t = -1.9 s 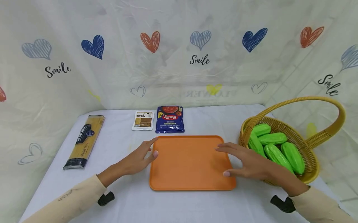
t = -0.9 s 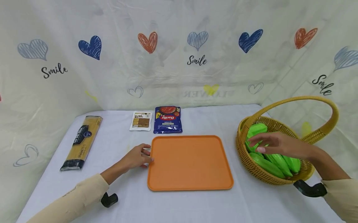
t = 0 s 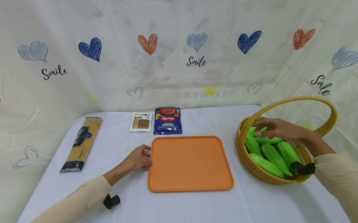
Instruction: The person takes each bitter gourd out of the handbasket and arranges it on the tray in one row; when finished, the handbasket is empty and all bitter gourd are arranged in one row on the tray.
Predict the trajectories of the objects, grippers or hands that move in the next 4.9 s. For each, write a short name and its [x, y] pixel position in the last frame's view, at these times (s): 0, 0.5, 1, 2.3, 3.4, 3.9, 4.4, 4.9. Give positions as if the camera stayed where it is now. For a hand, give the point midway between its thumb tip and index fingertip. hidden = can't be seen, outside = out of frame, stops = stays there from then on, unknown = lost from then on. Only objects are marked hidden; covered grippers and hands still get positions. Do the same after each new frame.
green bitter gourd: [253, 146] [253, 146] [253, 145] [257, 139] [266, 154] [261, 161] [241, 163] [220, 165]
right hand: [261, 130] [256, 132] [253, 137] [260, 130] [265, 139] [260, 147] [241, 152] [220, 152]

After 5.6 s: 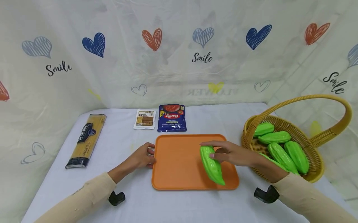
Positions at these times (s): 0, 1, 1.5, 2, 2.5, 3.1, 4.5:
green bitter gourd: [212, 165] [189, 153] [180, 148] [170, 147] [165, 146] [162, 146] [161, 147]
right hand: [210, 151] [190, 142] [181, 138] [172, 138] [167, 136] [167, 136] [179, 136]

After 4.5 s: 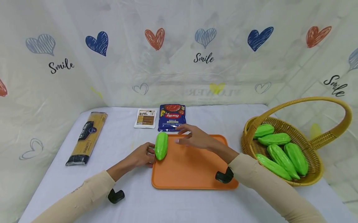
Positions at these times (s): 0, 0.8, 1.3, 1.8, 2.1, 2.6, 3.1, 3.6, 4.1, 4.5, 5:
right hand: [180, 135] [201, 144] [230, 153] [261, 155] [271, 147] [278, 138] [280, 138] [281, 145] [281, 151] [278, 153] [277, 150]

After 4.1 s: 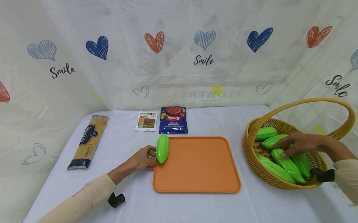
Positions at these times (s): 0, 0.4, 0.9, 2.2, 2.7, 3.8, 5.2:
green bitter gourd: [288, 165] [288, 165] [286, 162] [281, 156] [278, 164] [249, 167] [213, 157]
right hand: [284, 153] [281, 154] [279, 151] [280, 139] [274, 146] [249, 153] [214, 145]

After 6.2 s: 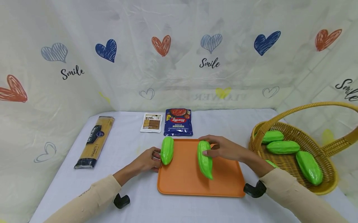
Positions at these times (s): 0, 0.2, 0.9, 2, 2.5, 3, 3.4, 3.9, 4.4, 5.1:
green bitter gourd: [205, 159] [201, 158] [191, 155] [182, 152] stops
right hand: [205, 148] [202, 147] [192, 145] [184, 142] [182, 143] [183, 140] [189, 137] [197, 136] [214, 139] [243, 151]

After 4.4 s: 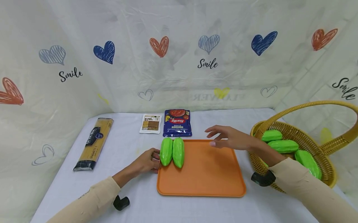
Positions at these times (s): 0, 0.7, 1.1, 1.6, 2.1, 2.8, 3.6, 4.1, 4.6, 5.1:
right hand: [212, 139] [242, 151] [260, 155] [277, 147] [281, 137] [282, 135] [283, 136] stops

